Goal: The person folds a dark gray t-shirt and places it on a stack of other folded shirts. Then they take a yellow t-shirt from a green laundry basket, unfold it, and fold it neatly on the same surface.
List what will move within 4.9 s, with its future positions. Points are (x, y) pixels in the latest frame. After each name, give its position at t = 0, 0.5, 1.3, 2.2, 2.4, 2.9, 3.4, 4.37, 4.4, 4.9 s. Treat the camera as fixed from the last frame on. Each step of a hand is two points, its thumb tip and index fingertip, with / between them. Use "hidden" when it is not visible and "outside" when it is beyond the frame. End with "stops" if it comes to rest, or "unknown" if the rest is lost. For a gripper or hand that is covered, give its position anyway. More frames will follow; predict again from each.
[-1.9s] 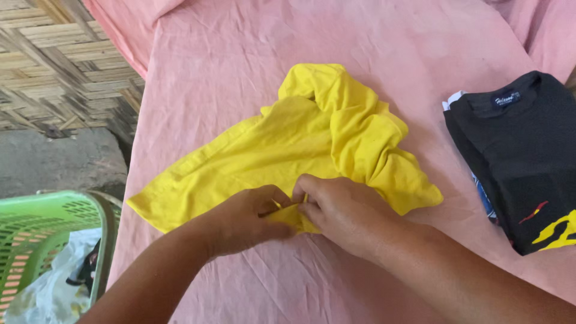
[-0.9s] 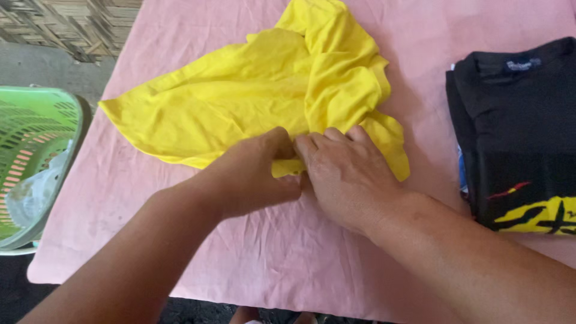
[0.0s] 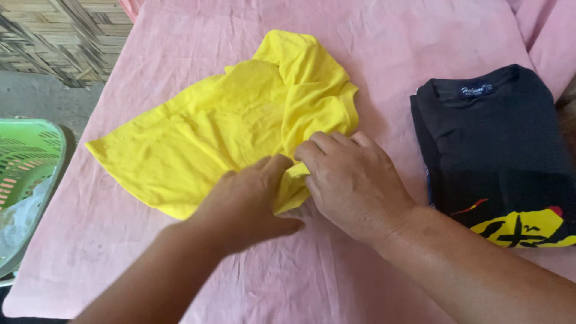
yellow t-shirt: (252, 126) (261, 141) (267, 158) (278, 154) (281, 154) (283, 163) (257, 161) (267, 164) (267, 163) (273, 156)
left hand: (292, 218)/(289, 174) (272, 225)/(292, 212) (304, 225)/(307, 186) (311, 261)/(319, 207) (325, 277)/(325, 232) (276, 168)/(270, 157) (226, 121)/(220, 101) (236, 126)/(231, 118) stops
right hand: (311, 173)/(303, 162) (332, 241)/(337, 222) (361, 192)/(352, 156) (408, 198)/(403, 182) (400, 203)/(394, 200) (380, 191)/(377, 193) (288, 149)/(295, 147) (249, 114)/(244, 105) (249, 116)/(244, 106) (234, 118)/(232, 101)

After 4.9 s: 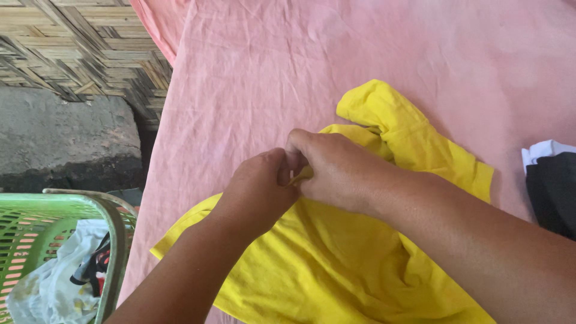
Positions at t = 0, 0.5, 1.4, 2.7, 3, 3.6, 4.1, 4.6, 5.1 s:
yellow t-shirt: (342, 229) (346, 226) (342, 227) (348, 229) (345, 223) (342, 208) (338, 223) (343, 217) (367, 214)
left hand: (296, 187)/(285, 176) (288, 184)/(288, 171) (293, 173)/(295, 150) (297, 187)/(291, 178) (284, 181)/(277, 174) (286, 176)/(273, 196) (245, 167)/(234, 184) (200, 154)/(182, 145) (197, 209)/(171, 182)
right hand: (298, 185)/(294, 163) (317, 185)/(306, 172) (311, 179)/(314, 168) (317, 181)/(305, 161) (342, 174)/(339, 173) (319, 134)/(307, 123) (284, 170)/(268, 147) (313, 207)/(299, 161) (273, 303)/(268, 269)

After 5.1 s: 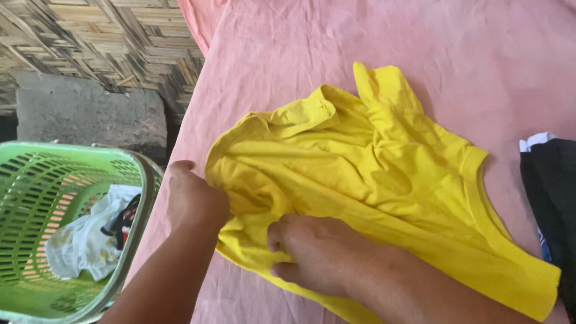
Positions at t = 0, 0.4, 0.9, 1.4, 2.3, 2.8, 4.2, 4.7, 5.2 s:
yellow t-shirt: (369, 202) (377, 210) (382, 218) (380, 218) (376, 202) (364, 217) (342, 218) (353, 204) (355, 203)
left hand: (213, 192)/(191, 168) (245, 223)/(229, 219) (194, 209)/(182, 217) (154, 251)/(173, 232) (183, 259)/(161, 246) (273, 187)/(266, 172) (266, 172)/(265, 151) (277, 197)/(272, 165) (235, 229)/(222, 193)
right hand: (274, 274)/(273, 246) (278, 314)/(272, 269) (287, 319)/(296, 310) (294, 316)/(303, 310) (290, 266)/(294, 259) (305, 212)/(314, 198) (305, 147)/(287, 102) (289, 196)/(273, 162) (293, 258)/(273, 222)

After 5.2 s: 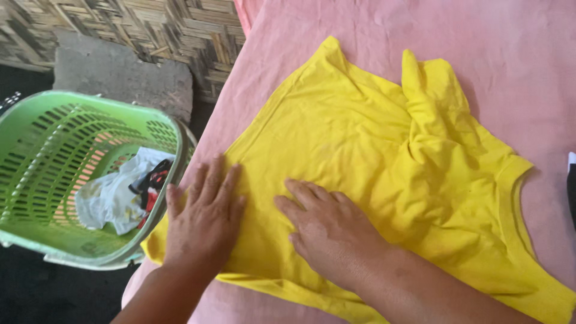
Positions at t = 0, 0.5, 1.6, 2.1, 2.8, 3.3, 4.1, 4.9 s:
yellow t-shirt: (369, 193) (393, 208) (402, 199) (397, 197) (397, 191) (394, 192) (381, 205) (386, 217)
left hand: (242, 200)/(235, 163) (234, 239)/(236, 217) (222, 212)/(218, 200) (257, 170)/(252, 170) (248, 153)/(237, 154) (239, 164)/(225, 156) (339, 239)/(349, 237) (378, 291)/(379, 286)
right hand: (296, 237)/(282, 198) (292, 304)/(287, 285) (326, 232)/(325, 235) (324, 213)/(335, 215) (325, 209)/(337, 208) (319, 217)/(336, 212) (372, 307)/(374, 267) outside/(399, 307)

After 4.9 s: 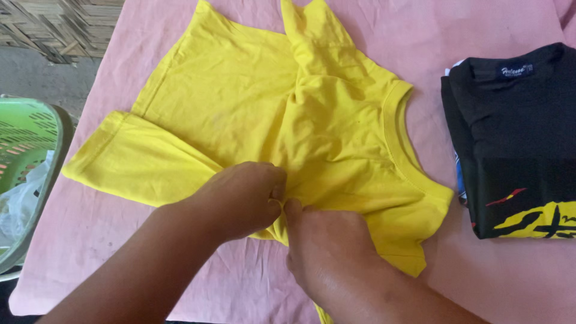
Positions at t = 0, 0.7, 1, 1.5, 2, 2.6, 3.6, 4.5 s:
yellow t-shirt: (270, 135) (273, 118) (269, 122) (271, 117) (266, 115) (263, 122) (270, 123) (268, 128)
left hand: (271, 205)/(274, 202) (268, 164)/(272, 163) (272, 170)/(268, 155) (278, 169)/(275, 148) (323, 180)/(312, 156) (341, 178)/(325, 157) (332, 147)/(316, 141) (273, 191)/(269, 169)
right hand: (296, 251)/(298, 218) (338, 181)/(333, 164) (348, 189)/(358, 157) (384, 171)/(366, 146) (385, 193)/(426, 162) (400, 202)/(410, 187) (429, 185)/(438, 172) (398, 203)/(402, 190)

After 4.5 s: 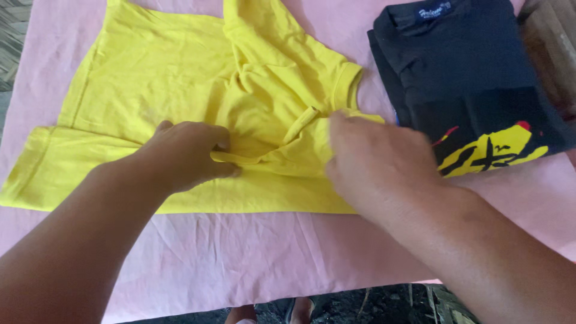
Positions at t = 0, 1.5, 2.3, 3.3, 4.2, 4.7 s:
left hand: (230, 175)/(224, 154) (268, 157)/(264, 155) (314, 144)/(319, 122) (280, 108)/(291, 109) (276, 116)/(282, 108) (277, 146)/(271, 132)
right hand: (349, 158)/(352, 145) (324, 147)/(301, 111) (337, 151)/(336, 124) (334, 121)/(326, 68) (362, 125)/(358, 127) (358, 132)/(349, 122)

